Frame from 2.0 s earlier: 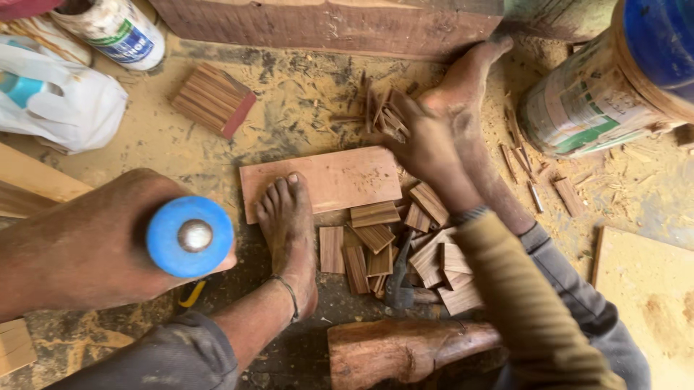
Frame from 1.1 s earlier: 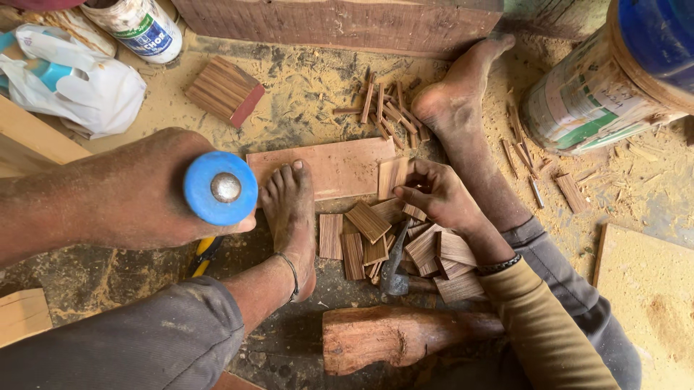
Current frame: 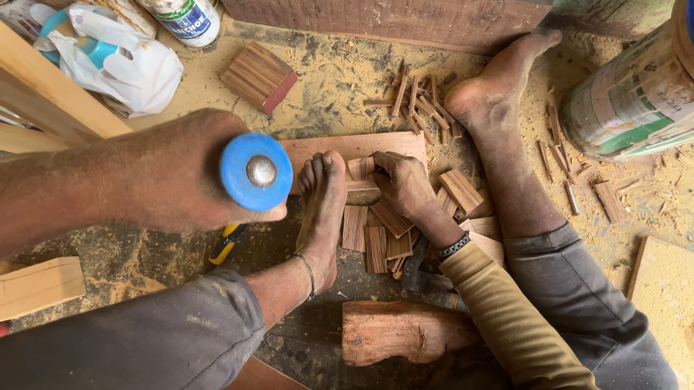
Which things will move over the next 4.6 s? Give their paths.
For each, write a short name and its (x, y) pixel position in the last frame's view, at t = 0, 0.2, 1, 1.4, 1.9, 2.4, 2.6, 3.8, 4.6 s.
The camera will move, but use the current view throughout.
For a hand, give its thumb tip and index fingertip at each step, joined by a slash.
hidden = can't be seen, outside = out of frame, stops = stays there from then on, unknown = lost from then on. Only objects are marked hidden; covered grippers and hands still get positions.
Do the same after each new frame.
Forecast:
chisel with blue cap: (257, 171) (262, 171) (252, 177) (267, 168) (275, 162) (279, 158) (279, 159) (353, 46) (432, 63)
wooden club mallet: (410, 331) (410, 331) (410, 331) (410, 331) (410, 331) (410, 331) (410, 331) (457, 289) (535, 210)
left hand: (333, 160)/(341, 183) (339, 159)/(345, 180) (325, 160)/(339, 178) (337, 161)/(347, 181) (337, 158)/(351, 173) (327, 160)/(351, 170) (340, 156)/(349, 176) (421, 96)/(401, 91) (458, 92)/(461, 83)
right hand: (372, 177)/(379, 170) (371, 179)/(374, 164) (370, 177)/(362, 159) (356, 179)/(349, 166) (351, 176)/(343, 164) (351, 177)/(340, 165) (348, 175)/(339, 159) (462, 168)/(466, 152) (521, 244)/(507, 211)

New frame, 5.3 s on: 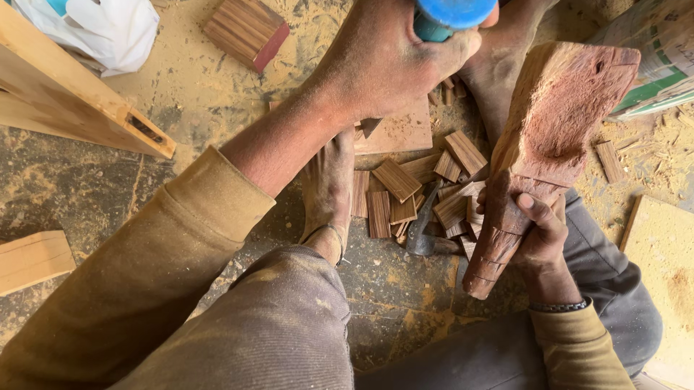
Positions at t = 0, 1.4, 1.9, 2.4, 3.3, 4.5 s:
chisel with blue cap: (447, 15) (442, 2) (442, 8) (410, 4) (426, 84) (401, 37)
wooden club mallet: (542, 157) (671, 179) (672, 252) (650, 146) (587, 138) (438, 303)
left hand: (468, 36)/(478, 21) (467, 38)/(454, 30) (463, 32)/(462, 37) (442, 36)/(446, 26) (461, 69)/(462, 58) (432, 61)/(455, 51)
right hand: (524, 199)/(504, 174) (656, 252)/(602, 209) (645, 240)/(601, 203) (639, 225)/(606, 206) (589, 247)/outside (509, 27)/outside

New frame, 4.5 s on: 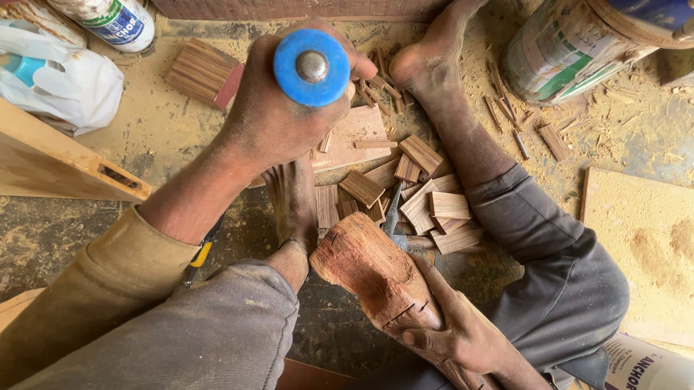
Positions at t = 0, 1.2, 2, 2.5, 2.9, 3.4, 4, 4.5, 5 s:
chisel with blue cap: (311, 68) (316, 57) (324, 56) (324, 115) (199, 23) (41, 111) (169, 222) (151, 191) (139, 200)
wooden club mallet: (393, 295) (392, 291) (436, 264) (448, 148) (407, 272) (366, 285) stops
bunch of split wood strips: hidden hidden hidden hidden hidden hidden (315, 161) (364, 149) (364, 147)
left hand: (343, 83)/(357, 74) (351, 73)/(361, 68) (346, 83)/(359, 80) (341, 110)/(353, 99) (266, 66)/(262, 44) (264, 138)/(271, 147) (279, 139)/(269, 142) (278, 139)/(275, 154) (289, 177)/(280, 165)
right hand: (411, 48)/outside (398, 54)/outside (429, 163)/(467, 82) (463, 243)/(523, 97) (441, 168)/(483, 89) (377, 11)/outside (322, 156)/(320, 155) (370, 140)/(365, 133) (364, 138)/(355, 131)

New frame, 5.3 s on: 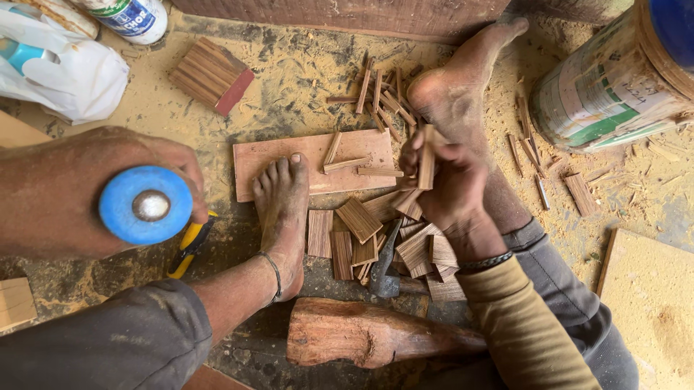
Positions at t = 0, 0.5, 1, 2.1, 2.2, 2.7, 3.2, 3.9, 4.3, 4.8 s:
chisel with blue cap: (146, 206) (176, 210) (217, 214) (222, 188) (226, 189) (213, 191) (199, 204) (188, 201) stops
small striped wood tile: (364, 251) (364, 251) (364, 251) (361, 213) (369, 211) (368, 193) (338, 183) (355, 173) (355, 177) (374, 184)
thin wood strips: (338, 156) (338, 156) (380, 139) (410, 120) stops
left hand: (298, 200)/(295, 183) (294, 189)/(297, 184) (297, 180)/(308, 184) (309, 207)/(309, 191) (310, 211)/(308, 195) (304, 204)/(302, 187) (286, 173)/(303, 175) (280, 169)/(265, 165) (265, 172)/(262, 175) (287, 169)/(275, 167)
right hand: (427, 147)/(417, 149) (378, 177)/(380, 163) (364, 155)/(358, 147) (375, 214)/(373, 202) (377, 215)/(375, 205) (372, 203)/(372, 192) (349, 185)/(346, 173) (372, 170)/(363, 152) (369, 178)/(369, 145) (382, 164)/(356, 141)

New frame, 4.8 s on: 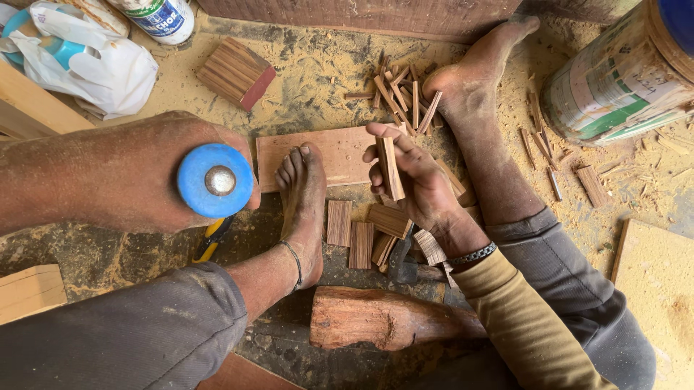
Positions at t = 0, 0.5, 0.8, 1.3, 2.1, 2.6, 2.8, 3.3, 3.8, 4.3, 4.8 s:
chisel with blue cap: (216, 181) (221, 186) (223, 183) (206, 187) (209, 170) (229, 173) (233, 171) (220, 176) (208, 181) (213, 178) (207, 174)
small striped wood tile: (389, 167) (392, 166) (399, 149) (468, 131) (520, 147) stops
small striped wood tile: (361, 245) (361, 245) (361, 245) (361, 245) (361, 245) (342, 223) (362, 214) (356, 170) (349, 166) (397, 173) (485, 119)
left hand: (309, 151)/(295, 152) (323, 184)/(326, 174) (318, 190)/(324, 181) (319, 186)/(309, 169) (323, 193)/(314, 165) (318, 177)/(322, 160) (323, 182)/(325, 168) (302, 161)/(347, 157) (299, 151)/(313, 163) (300, 151)/(290, 157) (296, 154)/(291, 160)
right hand: (397, 148)/(372, 127) (396, 159)/(377, 144) (402, 148)/(391, 149) (472, 136)/(492, 121) (424, 176)/(418, 167) (353, 234)/(351, 214) (362, 220)/(364, 211) (365, 176)/(362, 173) (362, 169)/(355, 163) (401, 167)/(377, 122) (492, 109)/(495, 105)

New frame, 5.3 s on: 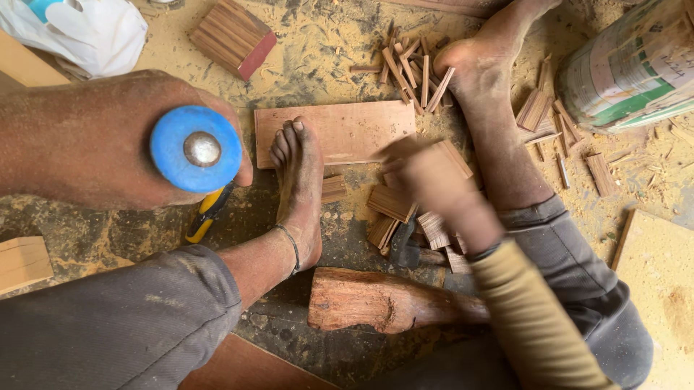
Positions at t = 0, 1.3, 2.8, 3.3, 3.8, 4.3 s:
chisel with blue cap: (196, 149) (208, 150) (272, 137) outside (393, 20) (443, 39)
wooden club mallet: (385, 301) (385, 301) (385, 301) (403, 297) (475, 247) (599, 227)
small striped wood tile: (334, 188) (386, 140) (338, 145) stops
left hand: (299, 126)/(313, 136) (301, 126)/(310, 134) (298, 160)/(295, 142) (460, 58)/(426, 48) (435, 53)/(449, 36) (465, 66)/(486, 61)
right hand: (402, 168)/(386, 152) (413, 134)/(404, 117) (387, 149)/(385, 129) (457, 111)/(468, 90) (518, 191)/(522, 163) (570, 280)/(557, 229)

